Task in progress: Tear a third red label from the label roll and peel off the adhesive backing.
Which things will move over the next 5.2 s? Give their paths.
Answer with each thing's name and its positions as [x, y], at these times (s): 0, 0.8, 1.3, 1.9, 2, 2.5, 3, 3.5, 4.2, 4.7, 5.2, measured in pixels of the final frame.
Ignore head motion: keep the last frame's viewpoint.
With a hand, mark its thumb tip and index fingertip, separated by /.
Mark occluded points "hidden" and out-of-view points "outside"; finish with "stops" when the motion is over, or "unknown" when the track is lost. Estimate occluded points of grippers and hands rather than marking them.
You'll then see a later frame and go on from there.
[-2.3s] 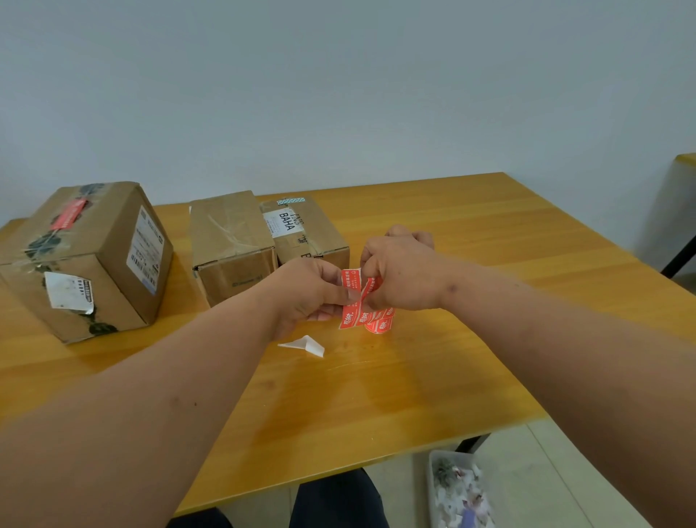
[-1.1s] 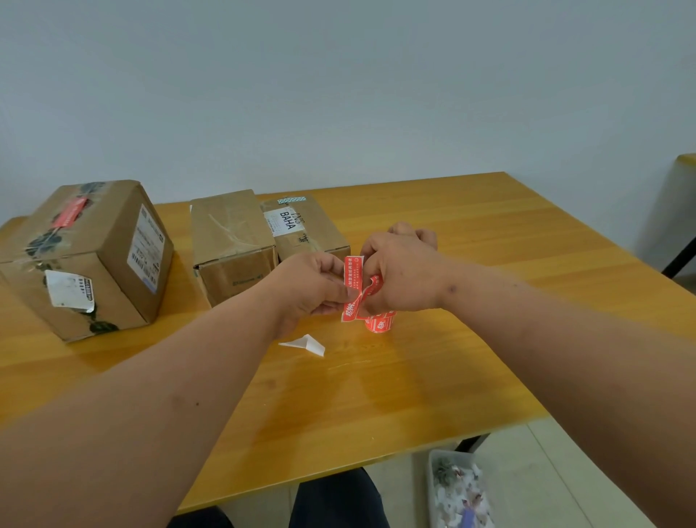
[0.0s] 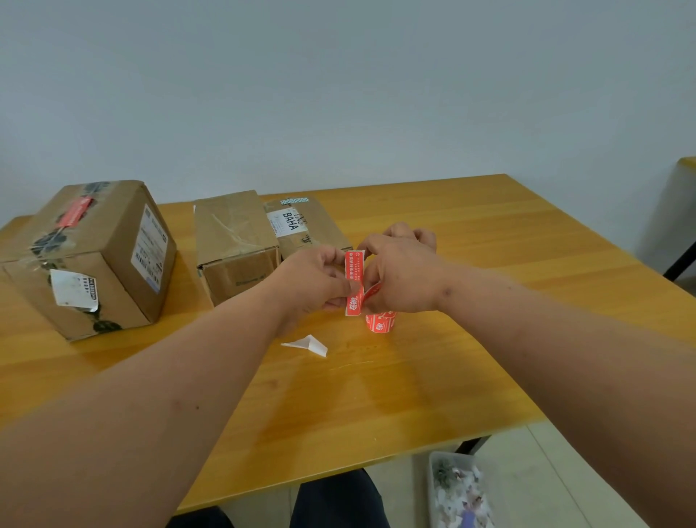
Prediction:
red label: [355, 283] [346, 280] [341, 278] [325, 278] [321, 282] [247, 302] [195, 313] [209, 299] [213, 302] [179, 267] [189, 272]
white backing strip: hidden hidden hidden hidden hidden hidden hidden hidden hidden [251, 275] [275, 351]
left hand: [363, 291]/[360, 271] [355, 301]/[353, 271] [352, 297]/[347, 272] [324, 293]/[331, 272] [319, 299]/[326, 278] [228, 269]/[226, 273] [197, 288]/[198, 278] [207, 281]/[207, 275] [211, 280]/[211, 277] [147, 269]/[150, 268] [151, 262]/[162, 259]
right hand: [351, 309]/[358, 299] [361, 307]/[370, 306] [360, 307]/[368, 305] [331, 269]/[349, 268] [321, 250]/[336, 257] [262, 253]/[275, 268] [196, 268]/[210, 280] [203, 266]/[213, 280] [205, 271]/[216, 280] [266, 278]/[275, 287] [254, 292]/[291, 297]

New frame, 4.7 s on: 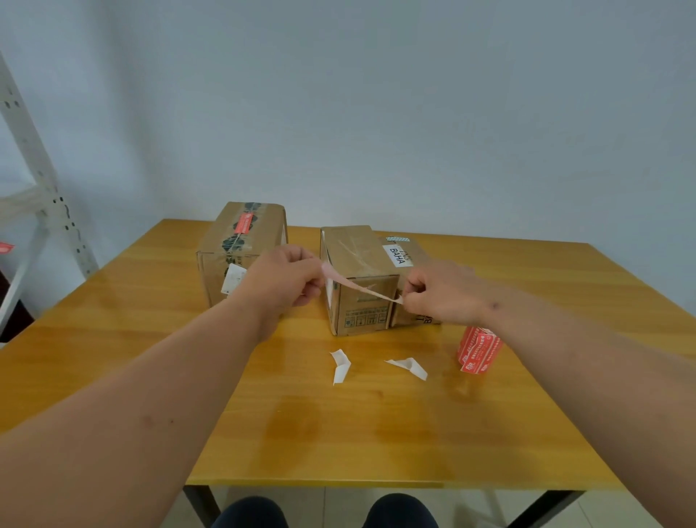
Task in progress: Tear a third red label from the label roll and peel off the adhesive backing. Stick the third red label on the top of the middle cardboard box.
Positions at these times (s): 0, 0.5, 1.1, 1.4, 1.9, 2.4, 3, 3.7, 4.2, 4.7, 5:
red label: [340, 278] [350, 283] [368, 263] [375, 252] [364, 236] [349, 228] [376, 219] [352, 230] [364, 233] [367, 230] [359, 245]
white backing strip: [381, 295] [392, 362] stops
HYNAUT cardboard box: [358, 280] [358, 280] [358, 280] [358, 280] [358, 280] [358, 280] [358, 280] [354, 290] [355, 300] [353, 305] [351, 307]
left hand: [317, 275]/[323, 275] [325, 271]/[334, 269] [338, 275]/[348, 273] [342, 252]/[343, 262] [354, 251]/[355, 249] [342, 234]/[346, 234] [329, 244]/[343, 220] [340, 293]/[351, 257] [386, 293]/[372, 268] [363, 295]/[356, 264] [353, 298]/[339, 280]
right hand: [401, 299]/[411, 308] [388, 308]/[421, 318] [370, 237]/[370, 271] [373, 257]/[376, 257] [374, 206]/[379, 210] [358, 208]/[361, 213] [393, 225]/[387, 221] [372, 254]/[365, 219] [382, 253]/[374, 226] [375, 248]/[374, 225] [373, 243]/[366, 236]

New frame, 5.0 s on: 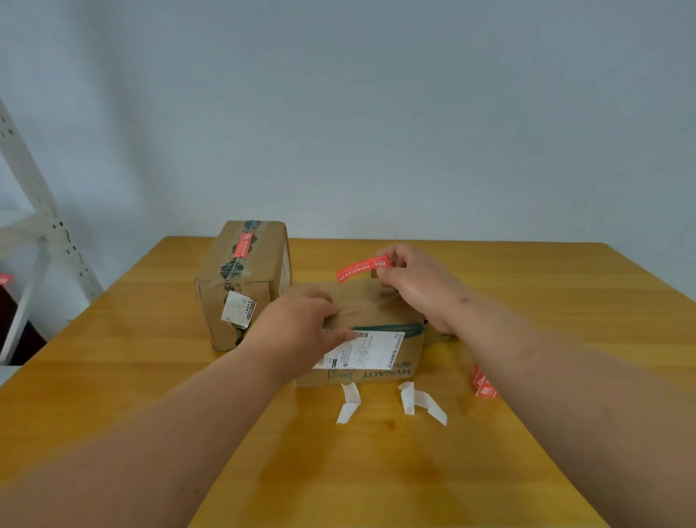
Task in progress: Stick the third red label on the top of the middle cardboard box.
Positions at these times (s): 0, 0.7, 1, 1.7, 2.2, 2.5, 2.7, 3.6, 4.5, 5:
red label: [362, 267] [335, 290] [339, 289] [340, 300] stops
left hand: [358, 326]/[342, 304] [320, 285]/[321, 286] [326, 281]/[328, 286] [324, 290]/[328, 293] [325, 289]/[325, 292] [324, 291]/[326, 294] [325, 290]/[328, 294] [324, 289]/[322, 290] [347, 298]/[319, 287] [304, 288]/[319, 280]
right hand: [377, 265]/[369, 257] [353, 278]/[354, 278] [357, 277]/[359, 278] [362, 287]/[358, 287] [364, 284]/[357, 285] [359, 282]/[361, 285] [356, 287]/[357, 287] [360, 286]/[354, 288] [348, 298]/[359, 283] [376, 286]/[364, 282]

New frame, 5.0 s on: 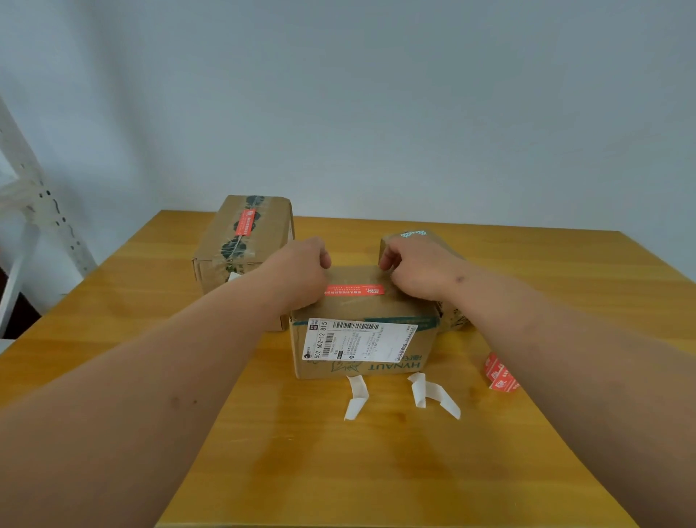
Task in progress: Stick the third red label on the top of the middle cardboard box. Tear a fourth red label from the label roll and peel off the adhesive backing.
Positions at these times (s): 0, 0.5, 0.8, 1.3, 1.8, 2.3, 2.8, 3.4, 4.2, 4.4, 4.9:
roll of red labels: [500, 375] [500, 375] [500, 375] [500, 375] [500, 375] [500, 375] [500, 375] [500, 375] [528, 368] [522, 364] [520, 367]
HYNAUT cardboard box: [363, 324] [363, 324] [364, 326] [380, 324] [378, 340] [382, 340] [368, 345] [374, 338] stops
left hand: [313, 272]/[329, 264] [313, 280]/[331, 263] [364, 328]/[338, 282] [358, 277]/[334, 283] [318, 265]/[303, 295] [361, 291]/[330, 285] [325, 298]/[334, 281] [487, 301]/[486, 300] [506, 343]/[506, 349] [504, 332]/[496, 336] [510, 323]/[500, 334]
right hand: [391, 272]/[378, 267] [398, 273]/[381, 269] [365, 327]/[369, 279] [368, 320]/[371, 219] [384, 348]/[375, 316] [371, 309]/[385, 289] [439, 284]/[418, 273] [532, 325]/[519, 326] [545, 336]/[538, 337] [545, 341]/[533, 336] [524, 342]/[521, 338]

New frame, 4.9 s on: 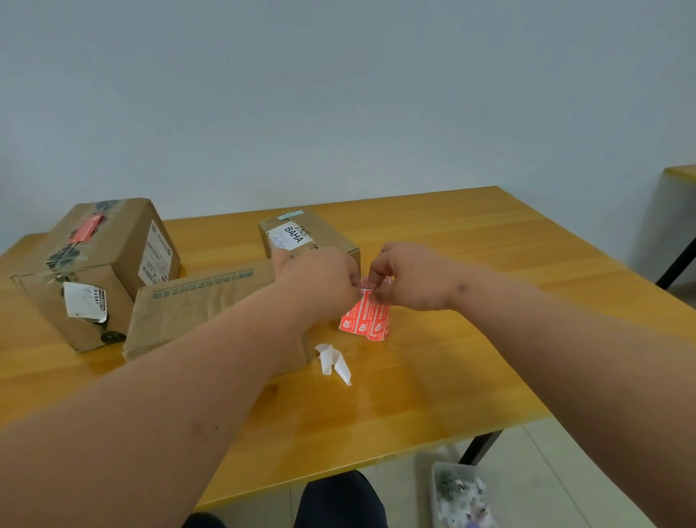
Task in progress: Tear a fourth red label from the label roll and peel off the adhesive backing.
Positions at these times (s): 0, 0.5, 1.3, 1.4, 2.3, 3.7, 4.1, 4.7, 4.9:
red label: [352, 314] [351, 316] [349, 311] [349, 311] [351, 298] [351, 296] [350, 292] [354, 289] [356, 289]

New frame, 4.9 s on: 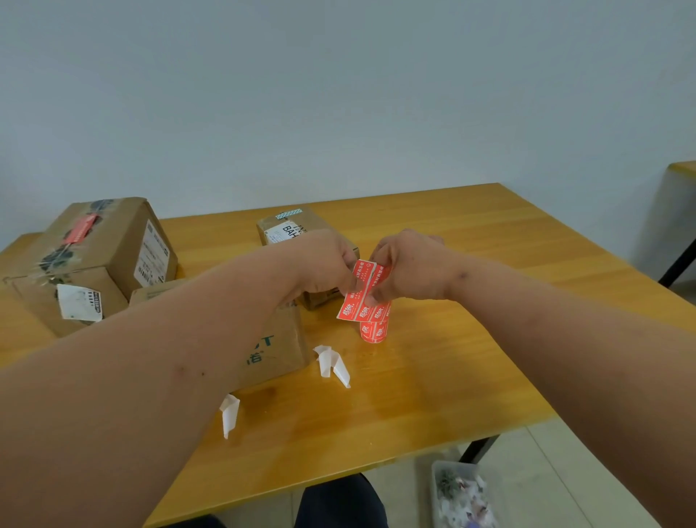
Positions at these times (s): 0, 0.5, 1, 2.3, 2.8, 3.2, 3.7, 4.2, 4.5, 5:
red label: [356, 291] [353, 288] [356, 284] [352, 271] [341, 259] [328, 254] [282, 267] [233, 284] [238, 275] [241, 291]
left hand: [362, 285]/[361, 287] [360, 283]/[358, 284] [363, 290]/[364, 283] [356, 285]/[359, 275] [345, 274]/[342, 263] [317, 267]/[324, 263] [274, 280]/[279, 281] [233, 239]/[220, 237] [238, 266]/[242, 267] [233, 255]/[234, 275]
right hand: [361, 296]/[364, 286] [358, 293]/[373, 291] [361, 293]/[363, 290] [361, 295]/[367, 292] [367, 301]/[375, 297] [359, 285]/[356, 270] [290, 237]/[298, 242] [260, 250]/[274, 260] [249, 257]/[254, 265] [240, 257]/[256, 262]

